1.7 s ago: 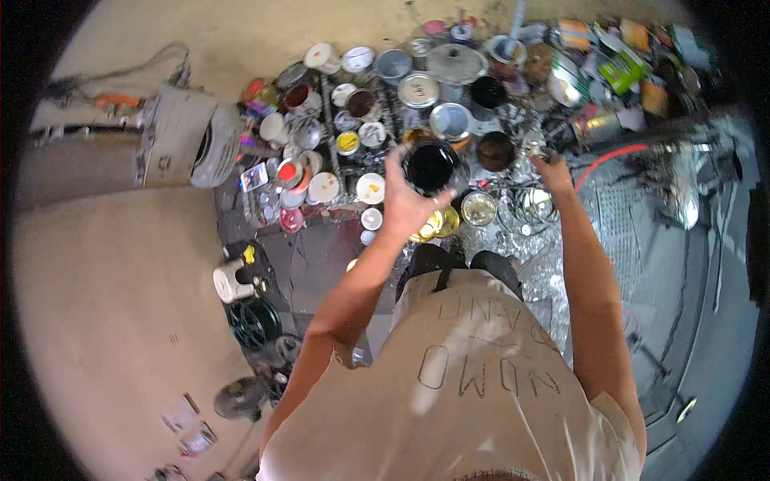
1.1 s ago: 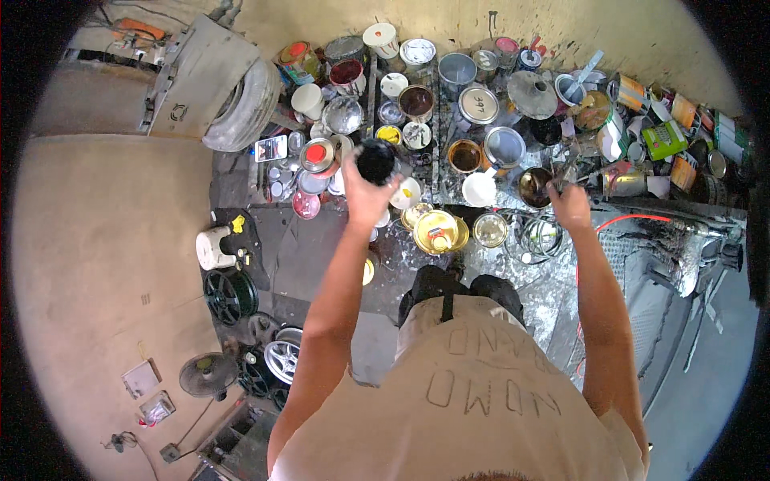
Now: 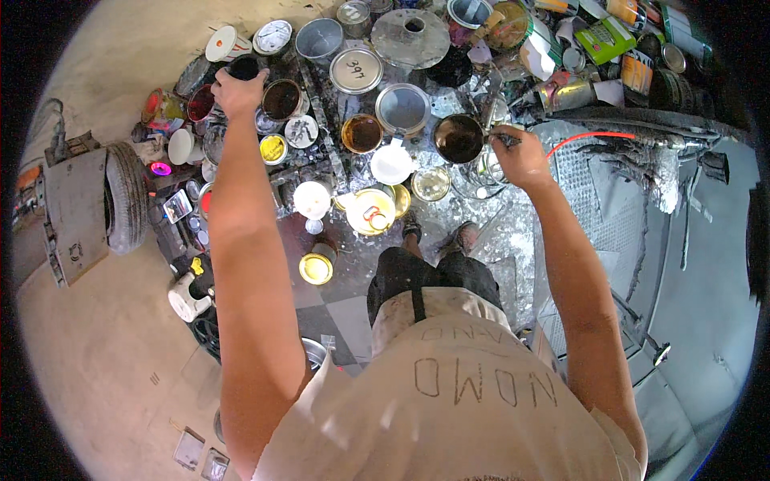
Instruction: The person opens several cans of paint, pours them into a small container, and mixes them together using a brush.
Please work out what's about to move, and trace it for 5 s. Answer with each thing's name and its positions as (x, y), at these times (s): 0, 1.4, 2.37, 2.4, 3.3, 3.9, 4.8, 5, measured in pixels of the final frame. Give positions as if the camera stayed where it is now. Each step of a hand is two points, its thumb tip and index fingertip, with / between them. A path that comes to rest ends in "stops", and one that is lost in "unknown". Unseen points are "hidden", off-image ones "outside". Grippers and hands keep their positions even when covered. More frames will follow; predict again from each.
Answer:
plastic cup of black paint: (243, 69) (279, 58) (279, 58) (279, 58) (279, 58) (279, 58) hidden hidden
spray gun with black cup: (689, 161) (689, 161) (689, 161) (689, 161) (689, 161) (693, 128) (631, 336) (582, 387)
red air hose: (577, 137) (577, 137) (577, 137) (577, 137) (577, 137) (548, 158) (528, 333) (601, 368)
left hand: (266, 71)/(221, 72) (325, 215)/(322, 212) (434, 243)/(432, 245) (434, 244)/(431, 246) (407, 276)/(407, 261) (399, 262)/(393, 249) (536, 324)/(544, 311) (516, 351)/(520, 344)
right hand: (490, 144)/(489, 137) (485, 142)/(482, 132) (494, 130)/(492, 122) (494, 130)/(492, 122) (585, 170)/(585, 153) (678, 108)/(670, 120) (629, 319)/(629, 307) (588, 367)/(588, 359)

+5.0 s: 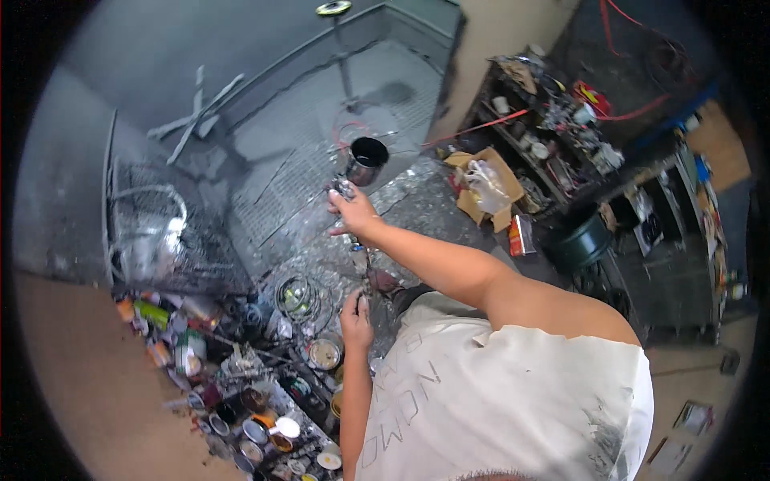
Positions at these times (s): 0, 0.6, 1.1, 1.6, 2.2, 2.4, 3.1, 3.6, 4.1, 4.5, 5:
spray gun with black cup: (353, 180) (504, 151) (514, 91) (541, 62) (536, 75) (537, 74) hidden hidden hidden hidden hidden
red air hose: (351, 127) (432, 188) (454, 158) (412, 204) (421, 194) (426, 187) (427, 190) (405, 233) (376, 219) (340, 281) (298, 287)
left hand: (363, 298)/(360, 288) (455, 229)/(455, 230) (458, 186)/(450, 187) (435, 236)/(427, 237) (431, 227)/(424, 231) (437, 220)/(431, 226) (467, 219)/(455, 224) (437, 276)/(431, 281) (407, 372)/(409, 372) (426, 363)/(423, 360) (390, 348)/(392, 348)
right hand: (329, 194)/(334, 185) (477, 155)/(483, 150) (497, 94)/(502, 93) (526, 72)/(530, 70) (523, 86)/(526, 84) (522, 82)/(527, 81) (466, 186)/(455, 183) (404, 162)/(410, 163) (390, 264)/(381, 267) (298, 306)/(300, 301) (233, 374)/(233, 368)

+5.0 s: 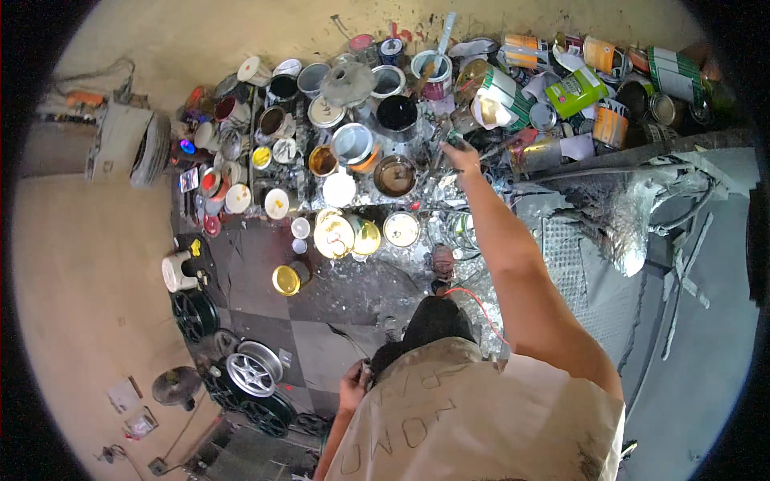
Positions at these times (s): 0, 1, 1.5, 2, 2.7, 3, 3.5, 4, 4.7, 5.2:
red air hose: (479, 303) (507, 360) (478, 322) (480, 373) (472, 386) (466, 424) (441, 401) (508, 377) (533, 351) (524, 286)
spray gun with metal cup and green knobs: (452, 138) (469, 333) (439, 426) (396, 475) outside outside outside (611, 425) (643, 343) (671, 237)
stained paper paint strainer: hidden (490, 334) (451, 402) (427, 468) hidden hidden hidden hidden hidden hidden
left hand: (367, 371)/(367, 363) (432, 354)/(440, 343) (427, 401)/(435, 399) (424, 464)/(431, 463) outside outside (464, 479)/(456, 477) (514, 428)/(516, 414) (467, 354)/(469, 340) (376, 382)/(374, 374)
right hand: (442, 143)/(449, 140) (453, 345)/(473, 325) (418, 433)/(437, 428) (382, 474)/(396, 476) outside outside outside (596, 424)/(601, 416) (627, 346)/(635, 334) (668, 219)/(664, 225)

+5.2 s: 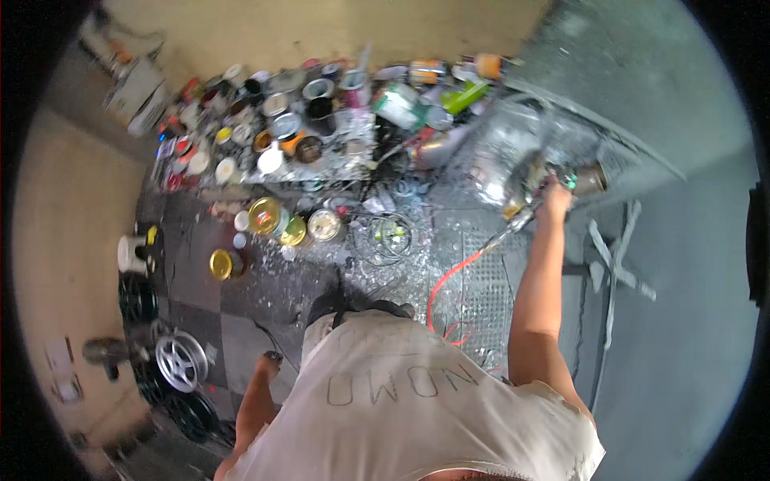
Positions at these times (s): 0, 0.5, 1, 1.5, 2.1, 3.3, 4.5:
red air hose: (438, 286) (419, 187) (441, 214) (429, 201) stops
spray gun with metal cup and green knobs: (556, 183) (552, 141) (559, 142) (541, 161) stops
left hand: (282, 361)/(282, 354) (274, 279)/(272, 274) (263, 224)/(263, 220) (259, 260)/(258, 259) (276, 282)/(272, 284) (290, 342)/(293, 337) (346, 415)/(340, 403)
right hand: (552, 171)/(548, 177) (563, 119)/(547, 116) (574, 116)/(557, 119) (473, 155)/(494, 147) (413, 253)/(416, 242) (281, 427)/(280, 427) (316, 458)/(315, 456)

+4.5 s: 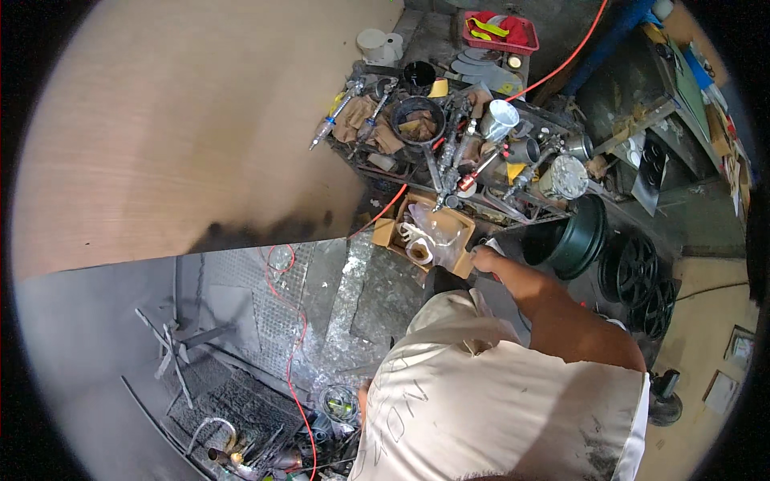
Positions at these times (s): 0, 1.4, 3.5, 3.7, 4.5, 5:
left hand: (374, 373)/(377, 383) (364, 382)/(362, 391) (479, 406)/(463, 400) (476, 416)/(461, 418) (500, 396)/(496, 395) (517, 442)/(516, 438)
right hand: (469, 262)/(472, 260) (493, 300)/(497, 295) (565, 146)/(560, 147) (528, 116)/(525, 116) (532, 116)/(528, 114) (524, 110)/(516, 110)

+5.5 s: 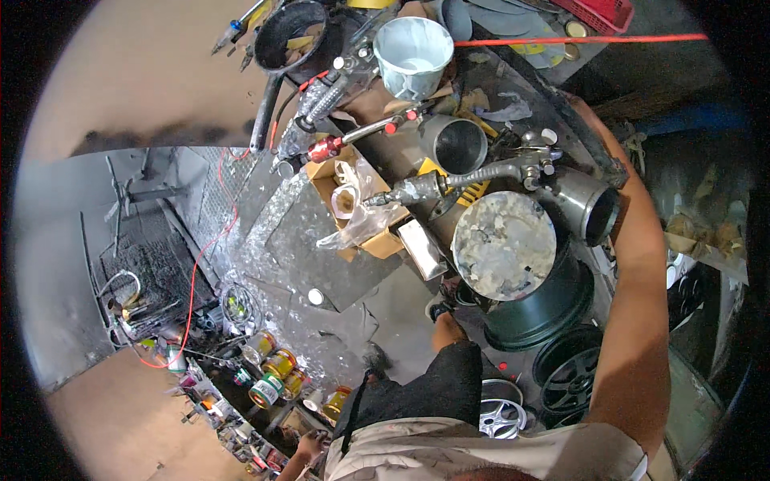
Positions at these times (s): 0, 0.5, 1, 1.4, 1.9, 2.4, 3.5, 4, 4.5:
clean white filter sheet: (566, 94) (577, 96) (527, 101) (536, 69) (240, 442) (230, 441) (297, 454) (309, 466) (292, 465)
left hand: (322, 435)/(326, 433) (324, 430)/(327, 429) (329, 395)/(330, 390) (330, 400)/(328, 394) (264, 422)/(258, 413) (252, 427)/(247, 420) (326, 453)/(329, 450) (333, 471)/(337, 470) (315, 469)/(317, 467)
right hand: (553, 96)/(544, 92) (591, 103)/(594, 96) (537, 89)/(561, 84) (523, 46)/(557, 42) (268, 414)/(263, 404) (240, 418)/(237, 413) (245, 394)/(248, 387) (270, 385)/(271, 378) (265, 384)/(265, 385)

